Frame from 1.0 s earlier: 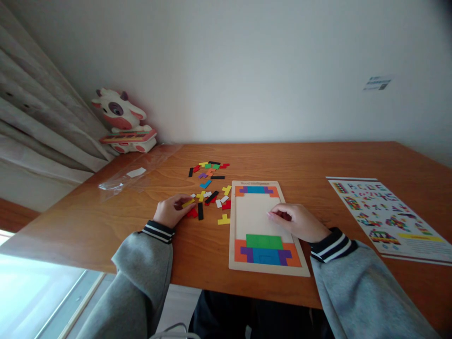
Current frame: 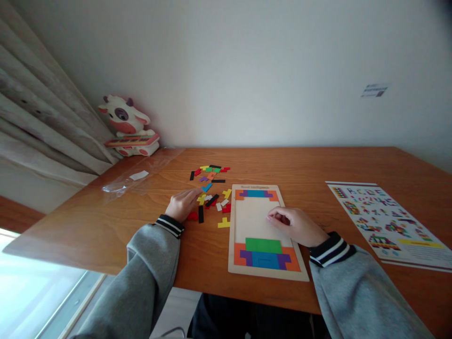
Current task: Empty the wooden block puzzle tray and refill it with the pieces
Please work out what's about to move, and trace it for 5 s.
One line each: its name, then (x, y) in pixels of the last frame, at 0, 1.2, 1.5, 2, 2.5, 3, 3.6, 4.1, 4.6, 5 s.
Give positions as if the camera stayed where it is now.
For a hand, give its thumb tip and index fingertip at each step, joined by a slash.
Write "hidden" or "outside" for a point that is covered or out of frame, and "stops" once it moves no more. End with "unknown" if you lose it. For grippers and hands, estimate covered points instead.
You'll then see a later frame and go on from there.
yellow wooden puzzle piece: (224, 223) (224, 223) (225, 219) (225, 217) (226, 221) (200, 199) hidden hidden hidden hidden
left hand: (200, 195)/(204, 193) (226, 224)/(230, 218) (226, 223)/(228, 214) (225, 222)/(229, 212) (226, 226)/(231, 217) (210, 199)/(208, 193) (227, 199)/(228, 189) (230, 198)/(233, 193) (227, 196)/(228, 192) (226, 195)/(224, 184)

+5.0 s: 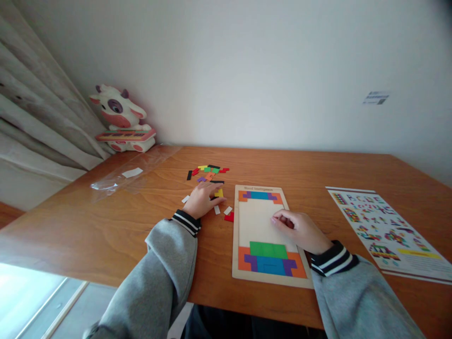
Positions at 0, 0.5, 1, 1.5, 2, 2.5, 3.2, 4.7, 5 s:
yellow wooden puzzle piece: hidden (197, 202) (195, 202) (192, 202) (194, 201) (196, 200) (196, 197) (198, 189) (204, 186)
yellow wooden puzzle piece: (219, 193) (200, 202) (199, 205) (197, 202) (197, 201) (198, 200) (198, 199) (204, 195) (216, 191)
left hand: (224, 198)/(222, 185) (205, 203)/(207, 198) (208, 207)/(210, 201) (201, 205)/(203, 199) (200, 203)/(202, 198) (199, 202)/(201, 195) (203, 200)/(203, 194) (205, 188)/(200, 189) (215, 185)/(210, 184)

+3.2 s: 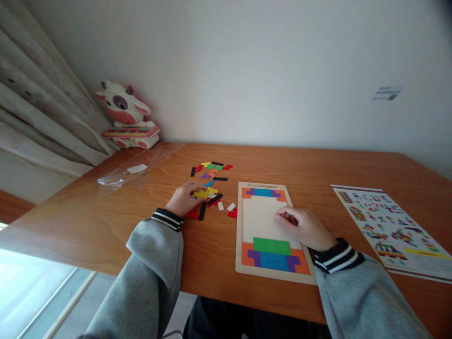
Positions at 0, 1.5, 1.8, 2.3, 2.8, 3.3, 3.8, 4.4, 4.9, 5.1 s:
yellow wooden puzzle piece: (200, 193) (202, 185) (209, 182) (224, 187) (241, 191) (257, 196) (255, 194) (258, 196) stops
yellow wooden puzzle piece: (202, 195) (209, 191) (221, 187) (258, 197) (271, 192) (270, 193) (280, 208) (294, 236) stops
left hand: (208, 196)/(207, 190) (209, 185)/(205, 185) (219, 181)/(215, 180) (260, 193)/(255, 191) (258, 190)/(256, 193) (259, 190)/(260, 190) (256, 187)/(254, 190) (260, 188)/(258, 193) stops
right hand: (275, 217)/(276, 222) (276, 216)/(277, 222) (276, 213)/(276, 218) (260, 195)/(256, 193) (274, 193)/(272, 194) (274, 193)/(269, 194) (278, 206)/(277, 203) (288, 232)/(288, 229) stops

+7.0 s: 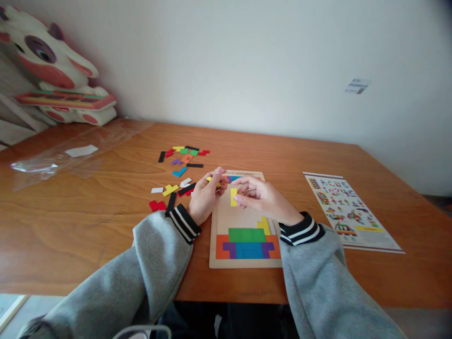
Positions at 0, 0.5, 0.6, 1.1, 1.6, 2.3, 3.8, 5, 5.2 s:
yellow wooden puzzle piece: (210, 179) (212, 180) (212, 180) (213, 180) (215, 181) (225, 189) (240, 191) (252, 175) (253, 174)
yellow wooden puzzle piece: (234, 197) (226, 219) (227, 218) (225, 222) (227, 225) (230, 228) stops
left hand: (223, 167)/(227, 173) (226, 169)/(227, 180) (226, 169)/(227, 181) (227, 170)/(228, 183) (229, 171)/(229, 184) (241, 184)/(247, 191) (179, 191)/(179, 184) (177, 213)/(179, 196) (175, 207)/(180, 195)
right hand: (234, 199)/(233, 187) (225, 220)/(226, 212) (225, 219)/(227, 212) (223, 223)/(226, 216) (223, 225)/(227, 220) (232, 203)/(230, 194) (244, 193)/(243, 191) (255, 179)/(254, 178) (256, 178)/(255, 176)

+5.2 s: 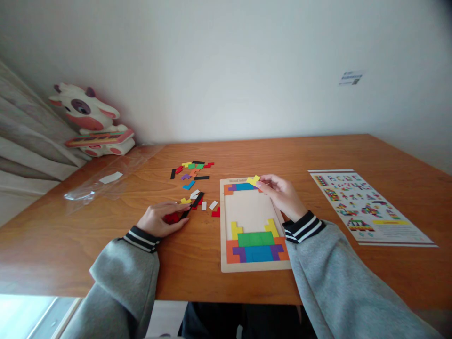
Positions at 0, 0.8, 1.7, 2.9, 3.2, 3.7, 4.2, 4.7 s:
yellow wooden puzzle piece: (254, 180) (255, 179) (260, 187) (248, 213) (267, 207) (264, 212) stops
black straight puzzle piece: (185, 214) (203, 225) (251, 218) (254, 229) stops
left hand: (188, 218)/(191, 206) (199, 227)/(204, 219) (248, 214)/(249, 215) (237, 229)/(239, 227) (237, 230)/(238, 227) (237, 229)/(242, 226) (239, 229)/(244, 228) (231, 229)/(241, 228)
right hand: (256, 183)/(257, 182) (257, 181)/(258, 180) (262, 188)/(256, 185) (250, 225)/(245, 216) (271, 221)/(264, 210) (272, 230)/(261, 215) (270, 230)/(259, 216) (275, 227)/(260, 217)

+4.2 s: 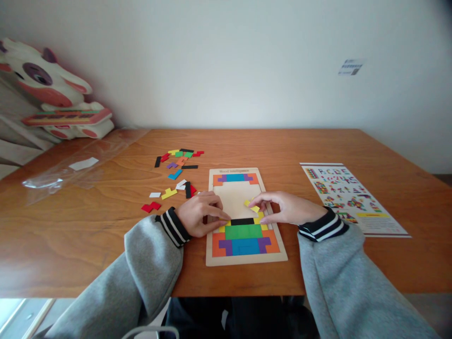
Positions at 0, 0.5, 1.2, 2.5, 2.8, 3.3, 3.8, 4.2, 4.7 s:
yellow wooden puzzle piece: (252, 205) (253, 206) (252, 207) (271, 181) stops
blue L-shaped puzzle piece: hidden hidden hidden hidden (176, 174) (179, 177) (177, 174) (198, 190) (214, 216)
left hand: (226, 222)/(231, 221) (218, 222)/(229, 222) (217, 222)/(227, 219) (196, 180)/(198, 174) (176, 178)/(176, 169) (178, 179)/(180, 174) (175, 178)/(181, 170) (194, 189)/(201, 192) (212, 213)/(223, 214)
right hand: (258, 223)/(248, 209) (263, 220)/(249, 210) (266, 220)/(250, 211) (262, 181)/(275, 187) (264, 180)/(273, 184) (264, 181)/(271, 181) stops

